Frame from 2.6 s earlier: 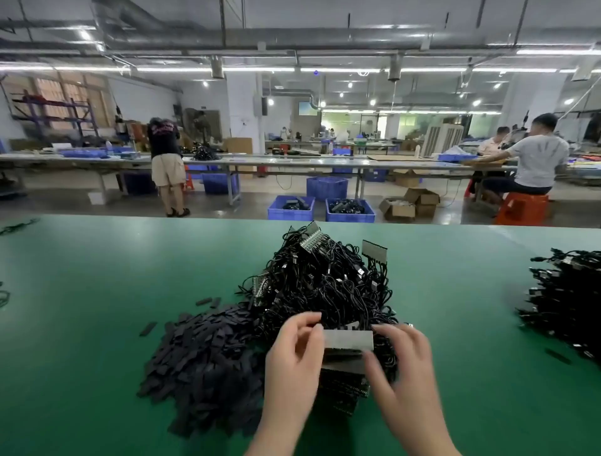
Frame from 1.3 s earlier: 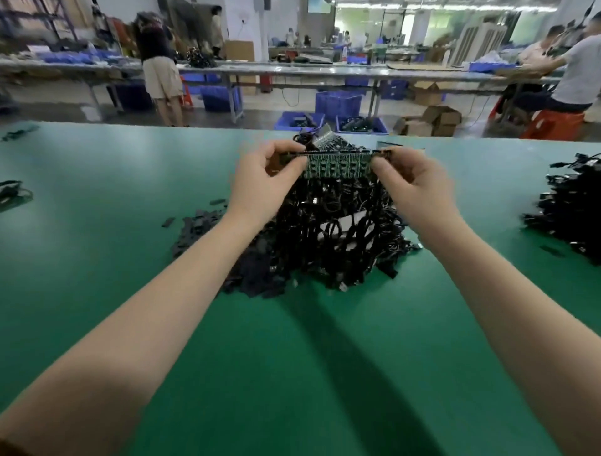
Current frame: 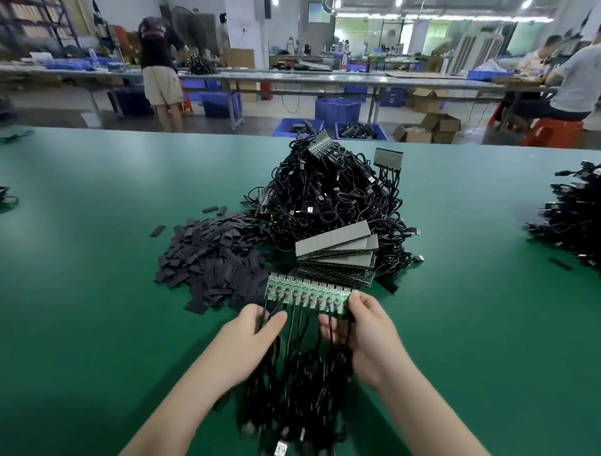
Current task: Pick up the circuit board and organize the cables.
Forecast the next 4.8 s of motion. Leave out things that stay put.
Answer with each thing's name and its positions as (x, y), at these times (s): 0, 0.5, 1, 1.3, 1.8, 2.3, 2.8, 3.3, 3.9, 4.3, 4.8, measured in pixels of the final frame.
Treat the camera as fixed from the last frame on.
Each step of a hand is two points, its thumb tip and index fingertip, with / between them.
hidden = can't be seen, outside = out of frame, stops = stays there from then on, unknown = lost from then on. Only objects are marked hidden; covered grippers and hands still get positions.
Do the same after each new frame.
green circuit board strip with black USB cables: (308, 294) (305, 302) (304, 305) (307, 305) (307, 309) (272, 300) (48, 344) (32, 355) stops
bundled black USB cable: hidden hidden hidden hidden hidden (348, 399) (338, 385) (339, 382) (338, 384) (338, 384) (327, 391)
left hand: (285, 310)/(271, 320) (328, 315)/(322, 291) (318, 310)/(313, 306) (322, 305)/(318, 298) (321, 305)/(319, 298) (293, 296)/(285, 297) (73, 295)/(71, 296) (224, 298)/(226, 281) (238, 303)/(246, 299) (238, 293)/(258, 271) (328, 309)/(333, 304)
right hand: (349, 295)/(342, 301) (319, 311)/(317, 305) (319, 311)/(319, 309) (321, 307)/(325, 307) (321, 309)/(325, 313) (352, 299)/(352, 303) (353, 299)/(352, 298) (353, 299)/(351, 299) (351, 300)/(348, 301) (351, 298)/(349, 298) (332, 312)/(338, 311)

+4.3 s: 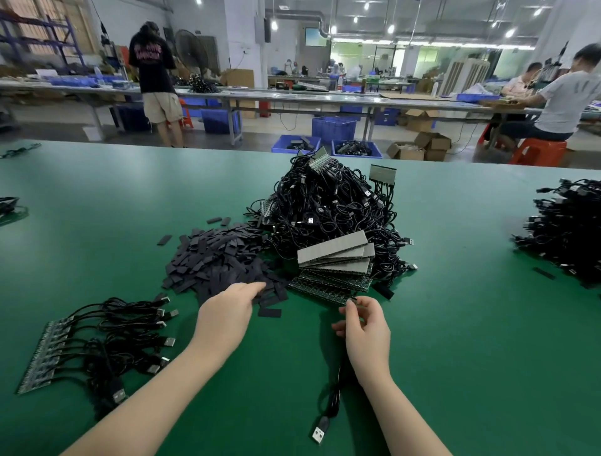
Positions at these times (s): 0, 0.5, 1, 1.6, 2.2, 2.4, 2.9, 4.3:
bundled black USB cable: (338, 384) (328, 390) (329, 394) (323, 381) (306, 386) (306, 387) (308, 387) (303, 383)
flat black tape sleeve: hidden (333, 311) (331, 314) (337, 309) (335, 315) (333, 315) (344, 310) (345, 311)
left hand: (244, 298)/(262, 277) (329, 312)/(333, 307) (327, 308)/(330, 305) (321, 315)/(330, 300) (333, 326)/(330, 308) (328, 323)/(329, 308) (326, 327)/(327, 302) (326, 323)/(335, 306)
right hand: (350, 302)/(348, 302) (332, 316)/(337, 314) (334, 313)/(328, 297) (346, 308)/(347, 310) (335, 315)/(341, 305) (331, 316)/(333, 301) (339, 312)/(339, 309) (342, 311)/(341, 311)

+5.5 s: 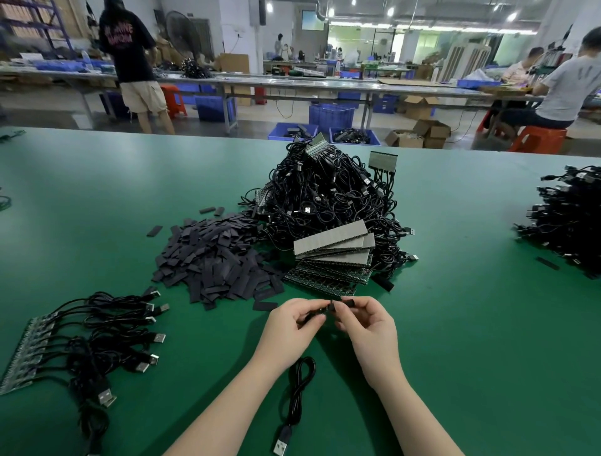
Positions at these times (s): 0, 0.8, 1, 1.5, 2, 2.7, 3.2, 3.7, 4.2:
bundled black USB cable: (299, 381) (297, 378) (297, 377) (295, 378) (295, 371) stops
right hand: (337, 307)/(340, 303) (333, 310)/(338, 307) (333, 309)/(337, 307) (330, 311)/(333, 306) (332, 310)/(333, 307) (328, 314)/(329, 307) (323, 316)/(324, 313) (334, 311)/(339, 286) (338, 308)/(341, 285)

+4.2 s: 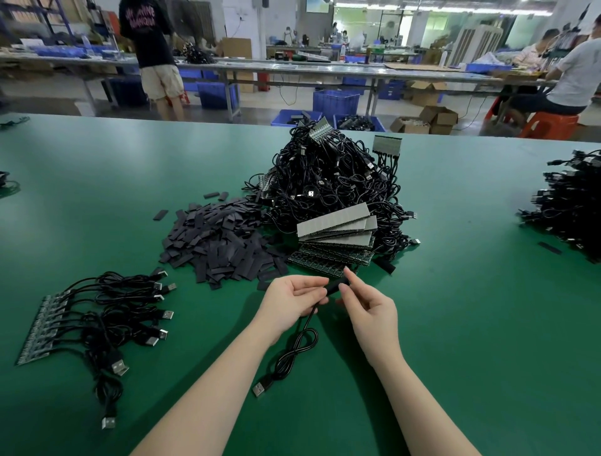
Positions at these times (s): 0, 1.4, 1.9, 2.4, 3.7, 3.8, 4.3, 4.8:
bundled black USB cable: (298, 345) (296, 343) (301, 338) (302, 338) (349, 307) (403, 303) (488, 288) (509, 316)
flat black tape sleeve: (335, 286) (345, 290) (342, 280) (343, 281) (382, 241) (427, 223) (481, 273) (478, 268)
left hand: (325, 290)/(328, 280) (329, 295)/(334, 303) (329, 288)/(334, 294) (332, 289)/(336, 297) (306, 269)/(324, 272) (303, 270)/(321, 274) (309, 274)/(326, 283) (307, 272)/(323, 281)
right hand: (340, 288)/(343, 265) (335, 298)/(336, 289) (337, 293)/(353, 260) (340, 296)/(350, 266) (354, 275)/(351, 271) (406, 259)/(402, 257) (496, 292)/(496, 305) (361, 216)/(361, 198)

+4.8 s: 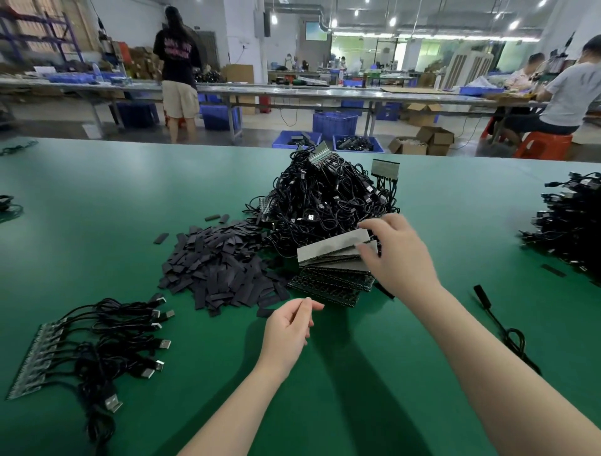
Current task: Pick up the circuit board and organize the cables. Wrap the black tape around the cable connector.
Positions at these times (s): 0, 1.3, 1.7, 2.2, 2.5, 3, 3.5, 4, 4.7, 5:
green circuit board strip with black USB cables: (37, 359) (80, 305) (263, 277) (286, 281) (295, 275) (316, 218) (343, 222) stops
bundled black USB cable: hidden hidden (317, 338) (337, 351) (339, 347) (381, 346) (360, 361) (317, 387) stops
left hand: (308, 299)/(323, 308) (145, 288)/(143, 248) (287, 294)/(284, 271) (317, 290)/(310, 290) (320, 286)/(320, 283) (356, 211)/(348, 213) (314, 253)/(306, 228) (262, 298)/(259, 287) (251, 285)/(258, 279) (290, 287)/(304, 280)
right hand: (361, 242)/(361, 223) (344, 328)/(346, 306) (279, 279)/(274, 271) (312, 280)/(313, 286) (324, 270)/(321, 275) (400, 280)/(395, 285) (367, 298)/(364, 296) (343, 313)/(348, 316) (347, 311)/(352, 313) (349, 310)/(356, 310)

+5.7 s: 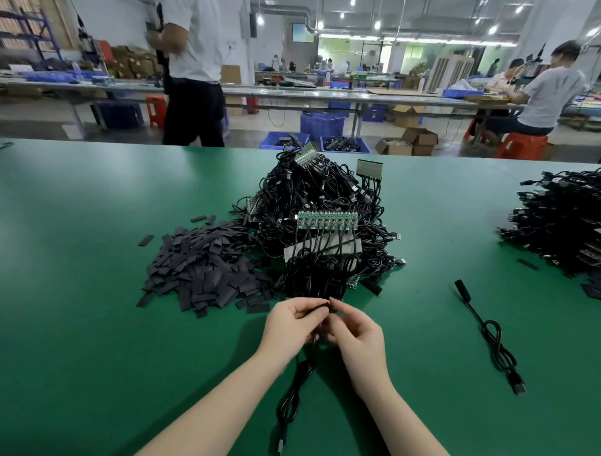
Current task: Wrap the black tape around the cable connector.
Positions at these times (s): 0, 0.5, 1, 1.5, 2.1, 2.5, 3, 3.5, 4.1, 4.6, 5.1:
bundled black USB cable: (295, 387) (293, 388) (291, 389) (293, 390) (290, 397) (289, 398) (287, 399) (287, 395) (322, 312) (312, 331) (243, 339)
flat black tape sleeve: (319, 308) (312, 313) (326, 309) (319, 315) (330, 315) (337, 314) stops
left hand: (327, 310)/(332, 301) (315, 321)/(332, 299) (303, 315)/(321, 312) (322, 323)/(318, 302) (323, 320)/(322, 315) (319, 329)/(322, 311) (318, 325)/(324, 309) (307, 310)/(313, 303) (316, 312)/(322, 302) (302, 322)/(307, 329) (314, 321)/(319, 307)
right hand: (329, 318)/(327, 302) (321, 311)/(321, 308) (336, 306)/(335, 309) (331, 310)/(330, 306) (321, 321)/(322, 311) (328, 315)/(329, 316) (330, 315)/(331, 316) (330, 315)/(331, 315) (333, 311)/(334, 315) (328, 314)/(331, 316) (331, 315)/(331, 319)

